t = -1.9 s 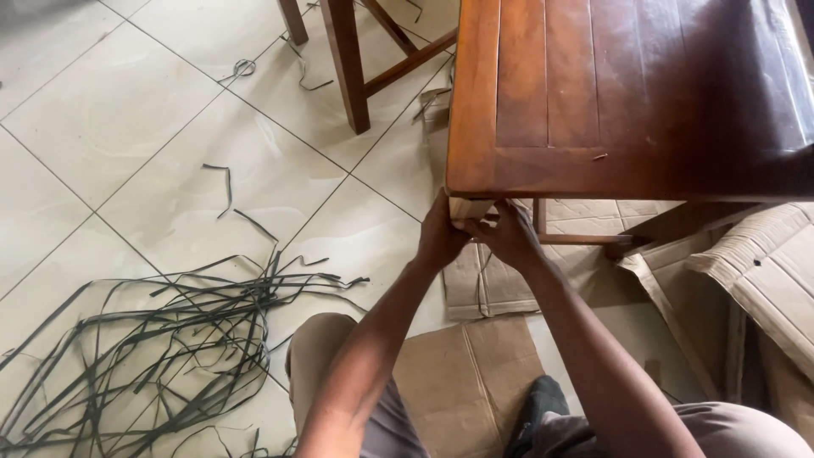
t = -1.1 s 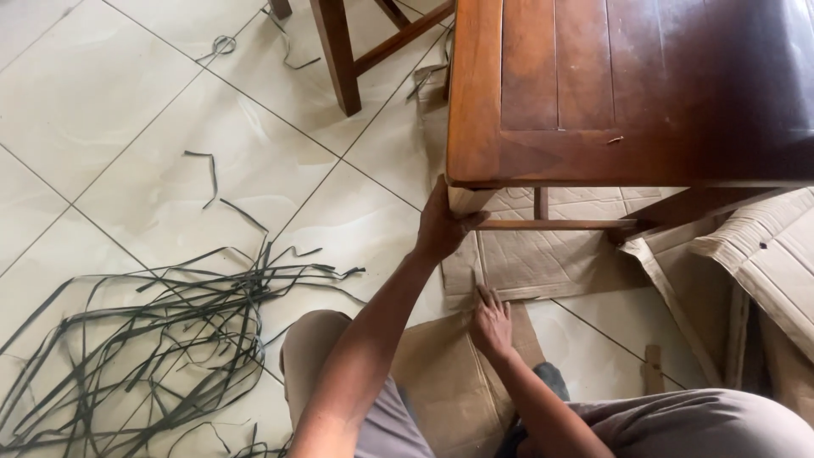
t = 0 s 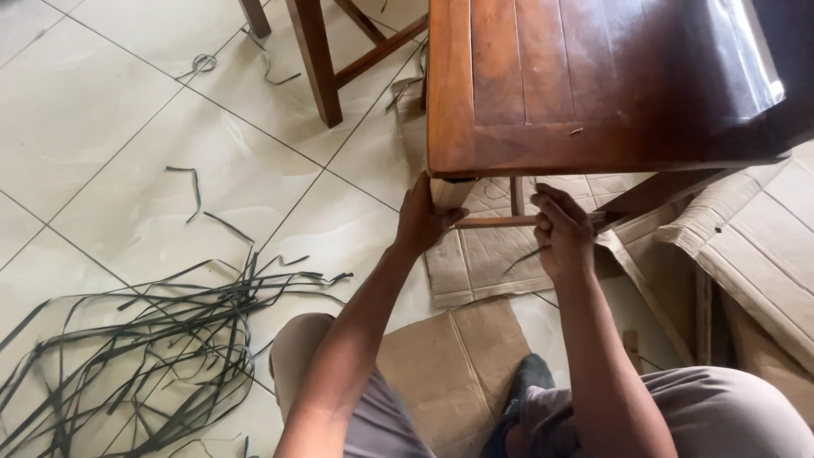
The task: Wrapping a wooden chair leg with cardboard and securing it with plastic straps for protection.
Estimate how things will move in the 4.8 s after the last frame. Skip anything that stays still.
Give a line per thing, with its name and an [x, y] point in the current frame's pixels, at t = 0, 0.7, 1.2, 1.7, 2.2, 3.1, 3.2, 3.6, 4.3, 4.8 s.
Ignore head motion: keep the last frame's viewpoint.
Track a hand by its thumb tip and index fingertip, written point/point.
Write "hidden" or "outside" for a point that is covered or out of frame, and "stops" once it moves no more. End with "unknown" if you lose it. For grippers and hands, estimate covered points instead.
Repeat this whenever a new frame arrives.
dark plastic strap: [532, 253] [465, 201] [470, 191] [429, 163] [451, 199] [449, 223] [447, 223] [445, 218] [458, 217] [462, 214]
left hand: [469, 216]/[440, 175] [460, 201]/[435, 157] [433, 164]/[440, 165] [412, 168]/[419, 173] [423, 189]/[425, 201] [441, 217]/[438, 222] [439, 222]/[437, 224] [439, 225]/[440, 222] [448, 234]/[447, 228] [449, 218]/[451, 217]
right hand: [542, 200]/[541, 187] [466, 164]/[474, 157] [476, 162]/[486, 160] [483, 176]/[492, 179] [454, 211]/[455, 211] [441, 213]/[445, 213] [442, 212]/[445, 213] [446, 213]/[460, 217] [451, 215]/[452, 215] [464, 224]/[461, 221]

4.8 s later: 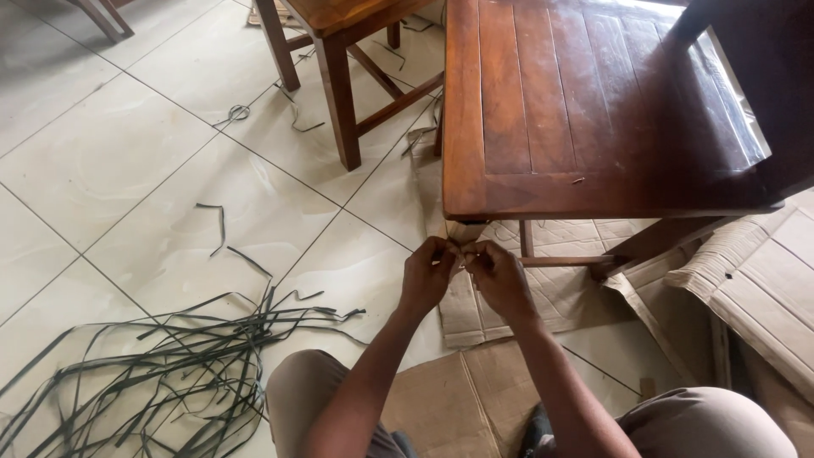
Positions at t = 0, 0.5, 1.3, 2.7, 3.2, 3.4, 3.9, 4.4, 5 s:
dark plastic strap: [460, 249] [461, 243] [463, 242] [458, 235] stops
left hand: [453, 252]/[455, 252] [451, 255]/[455, 251] [450, 242]/[453, 241] [440, 234]/[444, 233] [438, 233]/[440, 230] [438, 237]/[440, 235] [435, 231]/[438, 231] [445, 246]/[447, 247] [444, 241]/[451, 234]
right hand: [468, 259]/[464, 256] [476, 255]/[465, 245] [469, 254]/[474, 247] [471, 248]/[469, 248] [469, 247]/[465, 248] [466, 248]/[464, 249] [475, 243]/[472, 245] [458, 247]/[449, 239] [459, 243]/[452, 240]

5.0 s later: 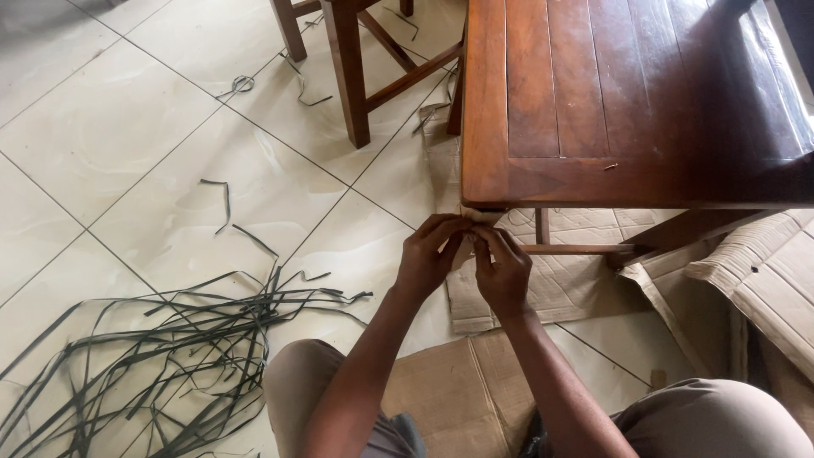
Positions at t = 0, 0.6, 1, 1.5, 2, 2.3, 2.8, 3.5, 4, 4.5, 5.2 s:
dark plastic strap: [473, 224] [473, 224] [474, 225] [471, 223] [467, 221] [471, 225] [467, 224] [468, 226] [466, 225] [468, 227] [472, 205]
left hand: [460, 232]/[469, 225] [462, 229]/[466, 226] [463, 231]/[466, 228] [463, 230]/[465, 229] [461, 230]/[464, 229] [457, 228]/[461, 224] [459, 234]/[461, 226] [456, 226]/[458, 222] [451, 221]/[453, 218] [452, 218]/[456, 215] [395, 232]/[398, 219]
right hand: [476, 234]/[469, 232] [479, 235]/[475, 231] [480, 233]/[485, 234] [478, 234]/[473, 231] [474, 235]/[470, 228] [474, 236]/[469, 231] [471, 237]/[467, 232] [475, 234]/[473, 231] [476, 239]/[474, 237] [473, 243]/[471, 242] [454, 273]/[453, 276]

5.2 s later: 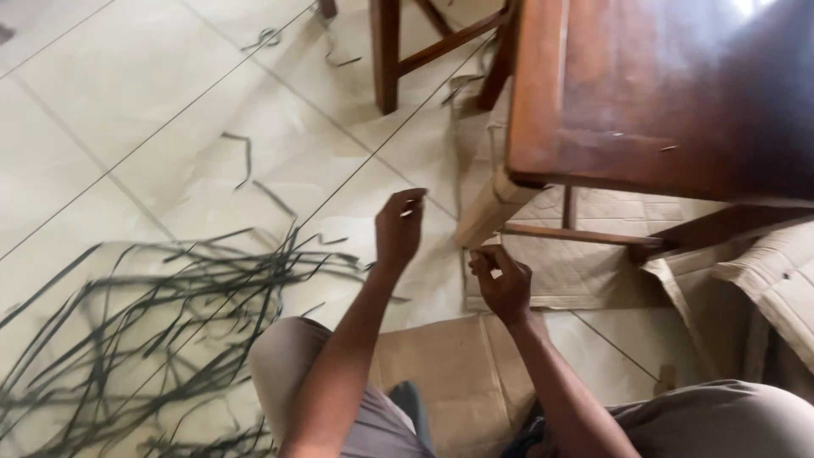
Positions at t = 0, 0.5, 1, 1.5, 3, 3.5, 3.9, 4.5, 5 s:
small bunch of dark straps: hidden hidden hidden hidden hidden [240, 431] [227, 414] [17, 429] [300, 264]
short bent strap scrap: [332, 240] [332, 240] [323, 231] [349, 237] [396, 251] stops
left hand: [417, 207]/[422, 194] [374, 313]/[386, 285] [351, 260]/[346, 247] [357, 257]/[358, 250] [231, 405]/[224, 399] outside/[187, 418] [216, 417]/[213, 390] [33, 432]/[49, 420] [305, 270]/[313, 271]
right hand: [475, 254]/[475, 256] [442, 301]/[442, 298] [430, 312]/[429, 312] [433, 317]/[435, 317] [341, 351]/[343, 345] [365, 357]/[368, 352] [381, 353]/[381, 351] [378, 352]/[379, 347] [349, 307]/[355, 275]

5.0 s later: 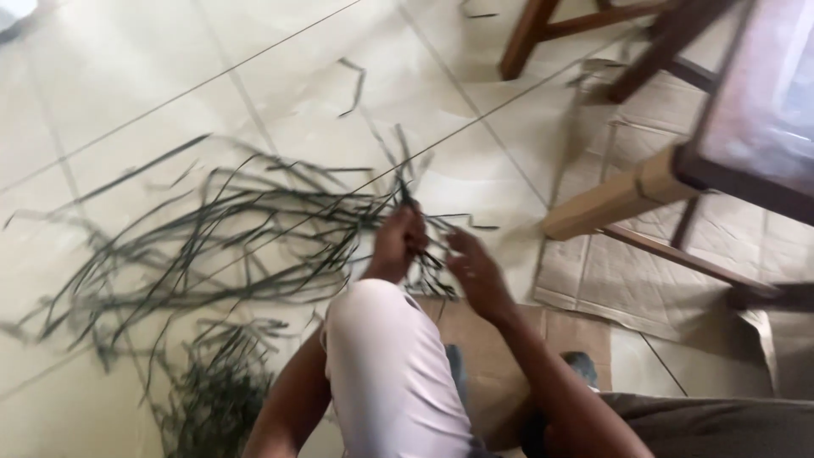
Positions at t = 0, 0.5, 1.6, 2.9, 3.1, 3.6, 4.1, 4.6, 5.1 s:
dark plastic strap: hidden hidden [494, 269] [594, 223] [576, 214] [572, 188] [580, 243] [582, 240] [582, 237]
small bunch of dark straps: [407, 204] [486, 277] [498, 341] [485, 349] stops
left hand: [411, 210]/[418, 214] [471, 259]/[471, 256] [477, 285]/[481, 281] [600, 228]/[597, 188] [582, 210]/[596, 177] [578, 185]/[577, 188] [578, 224]/[572, 225] [586, 240]/[580, 239] [588, 240]/[582, 240]
right hand: [445, 259]/[454, 230] [522, 287]/[515, 294] [532, 271]/[511, 260] [587, 227]/[599, 204] [574, 221]/[593, 205] [581, 218]/[595, 214] [601, 254]/[602, 241] [568, 261]/[567, 257] [583, 233]/[582, 236]

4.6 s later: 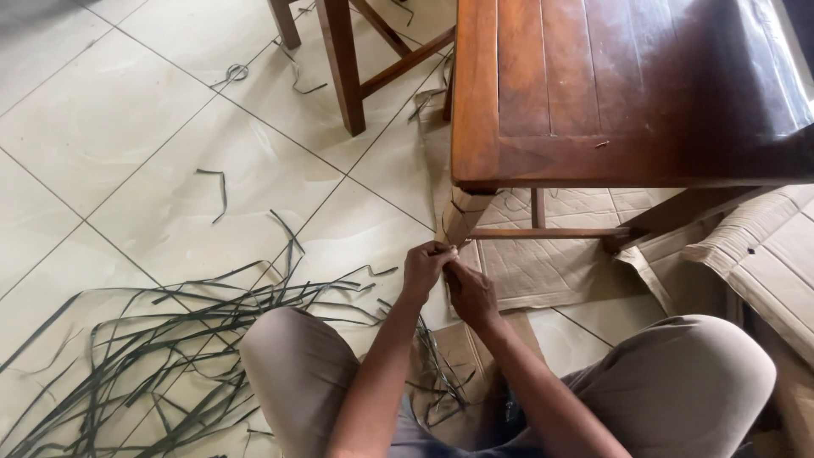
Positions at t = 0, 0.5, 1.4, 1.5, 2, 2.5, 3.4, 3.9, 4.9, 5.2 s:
dark plastic strap: [452, 253] [452, 250] [448, 246] [450, 246] [452, 244] [456, 250] [451, 233] [450, 236] [444, 233] [442, 233]
left hand: [456, 252]/[452, 252] [454, 252]/[452, 253] [447, 248]/[446, 247] [447, 248]/[447, 246] [438, 231]/[442, 240] [456, 261]/[450, 250] [437, 222]/[434, 227] [433, 236]/[433, 236] [440, 231]/[437, 233] [438, 228]/[439, 233]
right hand: [446, 277]/[445, 274] [451, 246]/[454, 249] [453, 250]/[451, 250] [453, 249]/[451, 250] [456, 250]/[461, 246] [457, 253]/[458, 254] [459, 258]/[452, 243] [458, 249]/[453, 241] [443, 238]/[445, 238] [444, 236]/[447, 236]

